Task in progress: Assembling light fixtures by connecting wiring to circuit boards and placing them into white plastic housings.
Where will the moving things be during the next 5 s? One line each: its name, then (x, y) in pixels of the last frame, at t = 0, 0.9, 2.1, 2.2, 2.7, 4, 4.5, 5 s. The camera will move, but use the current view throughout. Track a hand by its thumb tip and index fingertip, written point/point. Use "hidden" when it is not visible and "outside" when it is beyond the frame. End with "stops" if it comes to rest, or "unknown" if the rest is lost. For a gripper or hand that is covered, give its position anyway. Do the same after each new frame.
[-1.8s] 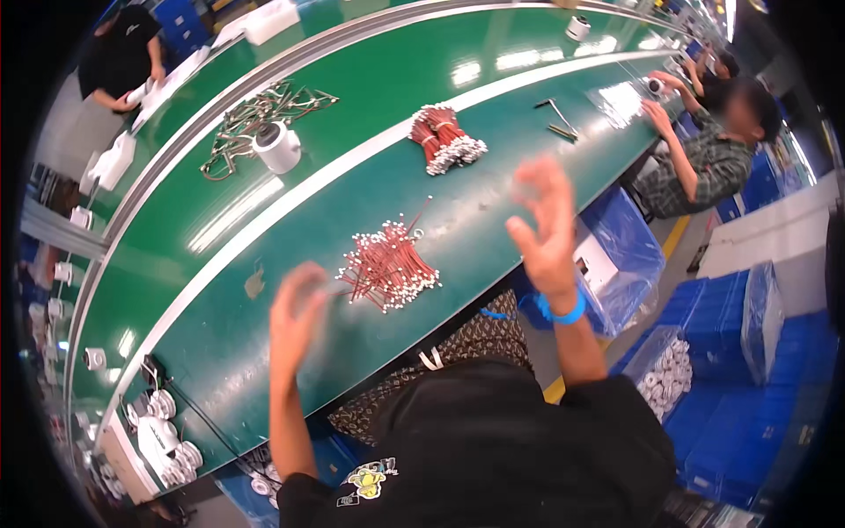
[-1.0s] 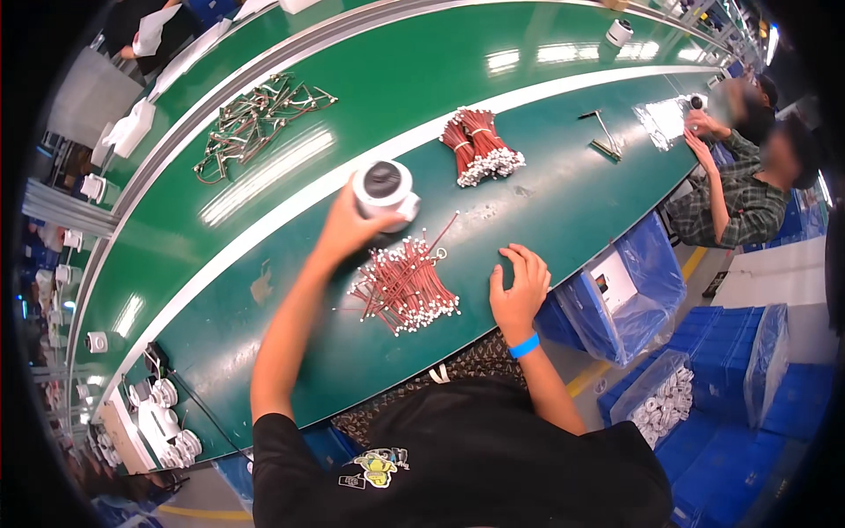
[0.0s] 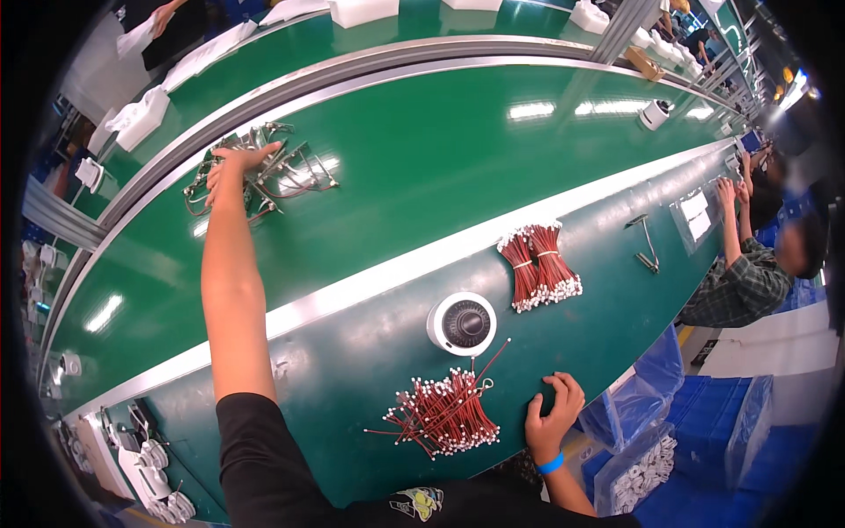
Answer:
bunch of wired green circuit boards: (257, 172) (269, 285) (243, 435) stops
wired pair of green circuit boards: hidden (350, 247) (295, 411) stops
left hand: (277, 145)/(218, 150) (266, 249)/(243, 207) (262, 315)/(267, 304) (243, 359)/(251, 348) (237, 421)/(226, 407) (507, 512)/(502, 509) (496, 508)/(491, 509) (473, 508)/(468, 509)
right hand: (540, 398)/(549, 382) (538, 390)/(547, 375) (534, 381)/(542, 370) (533, 383)/(541, 371) (544, 377)/(542, 373) (508, 418)/(526, 397) (494, 418)/(519, 409) (489, 416)/(522, 391)

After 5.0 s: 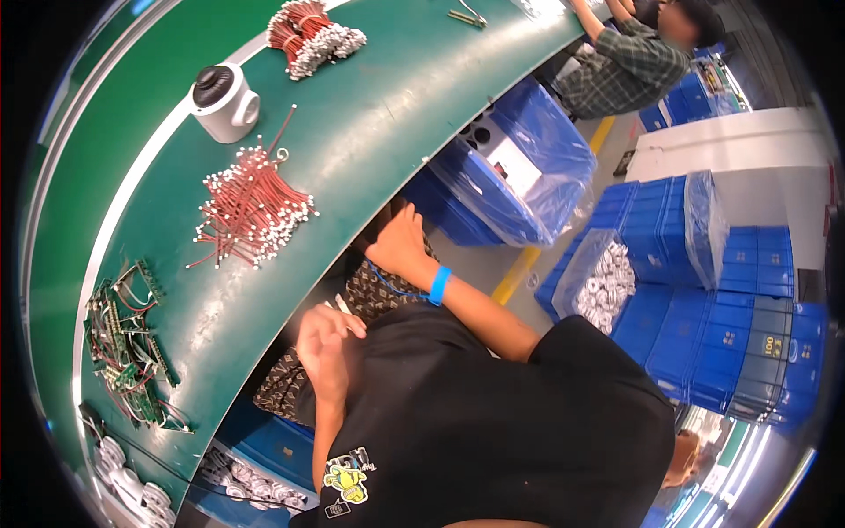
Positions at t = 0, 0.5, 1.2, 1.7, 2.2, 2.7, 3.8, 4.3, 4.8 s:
left hand: (334, 329)/(338, 338) (306, 346)/(312, 337) (276, 450)/(282, 441) (297, 392)/(305, 388) (332, 379)/(340, 377) (261, 439)/(262, 434) (219, 413)/(210, 409) (277, 402)/(259, 390) (155, 419)/(149, 409)
right hand: (361, 240)/(386, 200) (391, 235)/(401, 202) (342, 309)/(327, 294) (344, 276)/(340, 268) (468, 254)/(467, 247) (376, 293)/(374, 287) (283, 360)/(269, 327) (213, 262)/(204, 249) (171, 222)/(173, 216)

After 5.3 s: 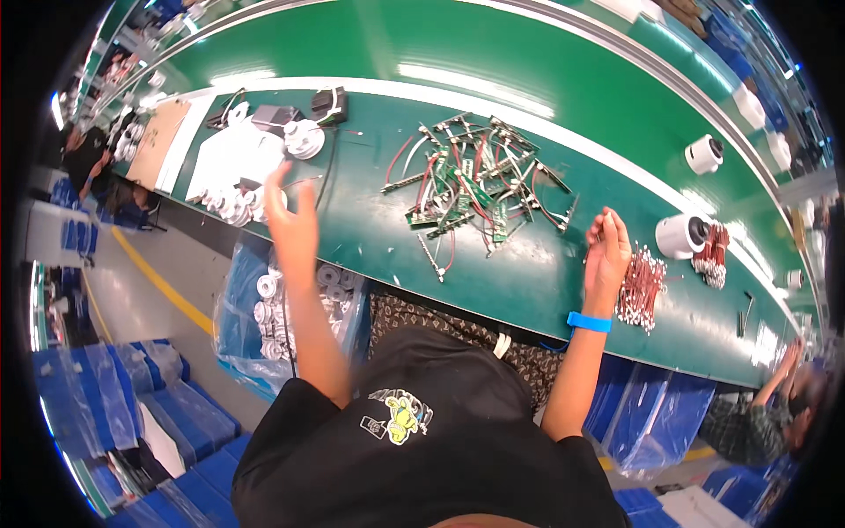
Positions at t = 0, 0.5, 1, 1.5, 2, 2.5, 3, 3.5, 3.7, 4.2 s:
round white module with red wires: (260, 205) (267, 203) (332, 208) (515, 268) (504, 270) (491, 270) (475, 283) (458, 287) (467, 264) (463, 254)
wired pair of green circuit boards: (551, 195) (551, 195) (551, 195) (551, 195) (551, 195) (551, 193) (571, 234) stops
left hand: (309, 183)/(288, 166) (281, 201)/(241, 200) (303, 234)/(318, 208) (518, 294)/(498, 241) (450, 278)/(450, 252) (499, 304)/(493, 238) (498, 310)/(491, 253) (507, 311)/(505, 250) (514, 316)/(498, 240) (560, 241)/(590, 228)
right hand: (608, 219)/(604, 207) (606, 222)/(599, 215) (627, 227)/(627, 221) (527, 282)/(543, 255) (567, 245)/(579, 231) (556, 223)/(571, 206) (579, 291)/(576, 283) (497, 255)/(502, 242) (550, 249)/(547, 231) (590, 267)/(585, 250)

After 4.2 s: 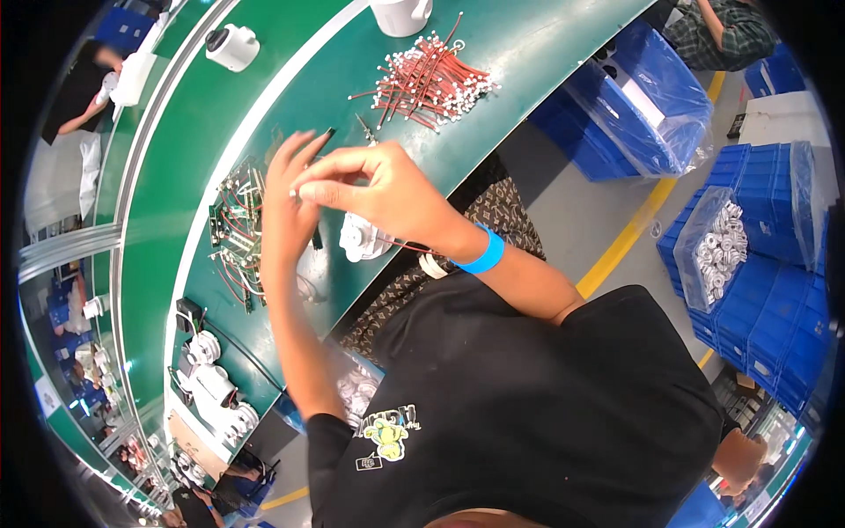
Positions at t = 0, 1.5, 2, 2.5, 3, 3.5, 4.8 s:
wired pair of green circuit boards: (341, 137) (310, 300) (333, 285) (331, 242) (332, 240) (365, 250) (354, 293)
left hand: (323, 177)/(322, 138) (243, 300)/(246, 265) (281, 290)/(285, 258) (300, 267)/(306, 235) (307, 266)/(315, 235) (301, 268)/(312, 232) (315, 281)/(324, 253)
right hand: (308, 193)/(299, 187) (290, 276)/(280, 274) (305, 275)/(294, 273) (318, 253)/(306, 253) (321, 252)/(311, 252) (392, 189)/(377, 152) (363, 270)/(353, 266)

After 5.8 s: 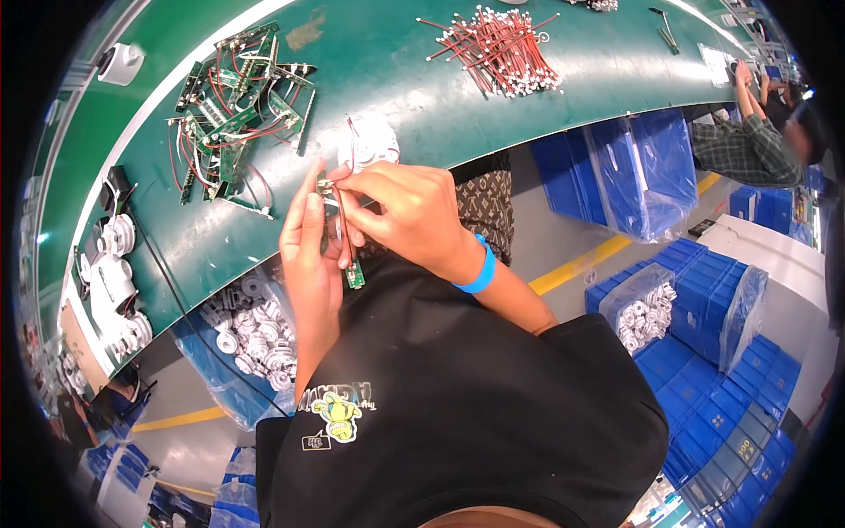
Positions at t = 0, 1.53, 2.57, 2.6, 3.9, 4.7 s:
round white module with red wires: (368, 141) outside (102, 74) stops
wired pair of green circuit boards: (339, 227) (193, 8) (101, 97) stops
round white module with red wires: (133, 331) (133, 331) (133, 331) (133, 331) (383, 7) (357, 151)
left hand: (307, 196)/(319, 163) outside (128, 341)/(126, 345) (137, 337)/(140, 343) (370, 57)/outside (377, 179)/(334, 129)
right hand: (353, 197)/(354, 186) (417, 136)/(410, 134) (420, 145)/(413, 145) (420, 146)/(413, 146) (397, 164)/(394, 163) (420, 33)/(424, 27)

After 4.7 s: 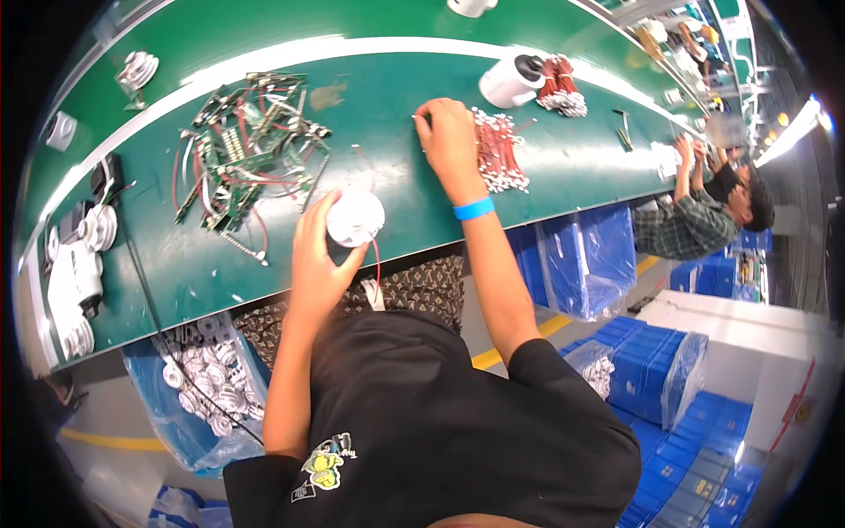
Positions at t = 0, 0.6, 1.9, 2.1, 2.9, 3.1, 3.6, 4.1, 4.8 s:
wired pair of green circuit boards: hidden hidden (205, 127) (195, 205) (259, 224) (263, 248) (300, 262) (309, 267) (304, 268)
left hand: (362, 246)/(335, 193) (274, 241)/(285, 225) (163, 93)/(168, 84) (152, 126)/(161, 118) (252, 233)/(242, 204) (241, 225)/(245, 199) (250, 215)/(287, 198) (274, 216)/(305, 204) (278, 237)/(293, 210)
right hand: (419, 119)/(423, 114) (403, 203)/(400, 197) (392, 204)/(391, 199) (391, 171)/(383, 165) (364, 148)/(353, 133) (370, 147)/(354, 133) (319, 206)/(306, 196) (312, 232)/(310, 222) (306, 244)/(300, 231)

